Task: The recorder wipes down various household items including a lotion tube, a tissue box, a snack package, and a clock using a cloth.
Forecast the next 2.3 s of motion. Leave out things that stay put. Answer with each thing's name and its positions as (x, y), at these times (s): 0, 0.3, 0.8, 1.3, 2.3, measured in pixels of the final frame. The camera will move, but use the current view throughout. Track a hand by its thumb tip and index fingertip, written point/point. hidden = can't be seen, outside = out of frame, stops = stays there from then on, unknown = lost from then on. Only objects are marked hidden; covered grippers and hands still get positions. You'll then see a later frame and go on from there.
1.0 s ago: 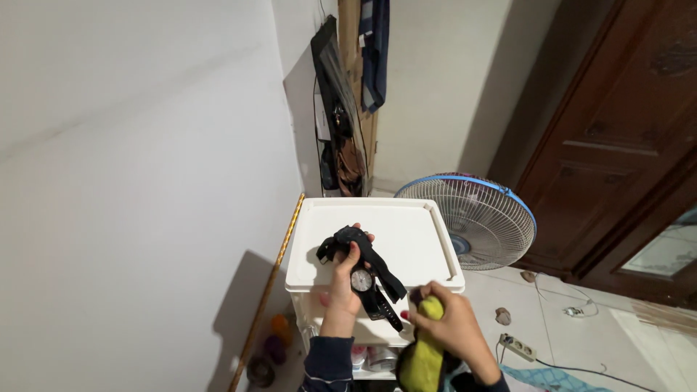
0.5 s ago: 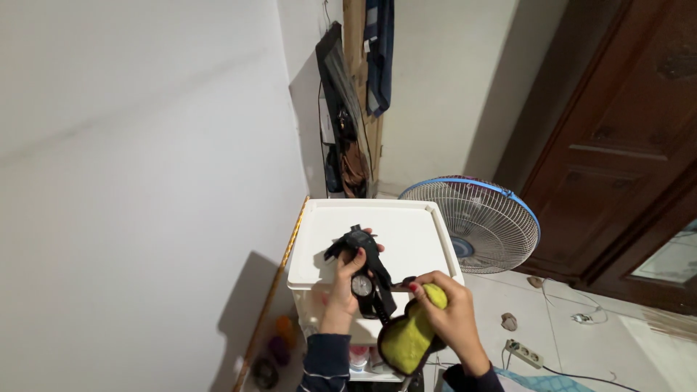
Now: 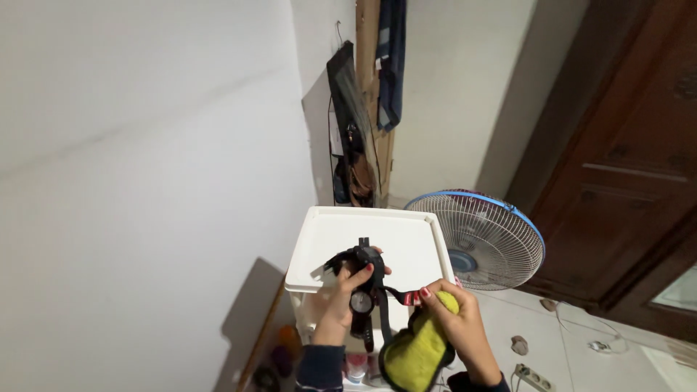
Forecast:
bunch of black wristwatches: (363, 286) (365, 300) (342, 326) (298, 370) outside
yellow-green cleaning cloth: (420, 346) (434, 358) (425, 370) (387, 387) outside
left hand: (372, 268)/(379, 253) (374, 275)/(377, 266) (347, 300)/(350, 282) (298, 344)/(298, 318) outside
right hand: (423, 294)/(420, 301) (431, 298)/(430, 309) (413, 318)/(412, 327) (374, 333)/(371, 344) outside

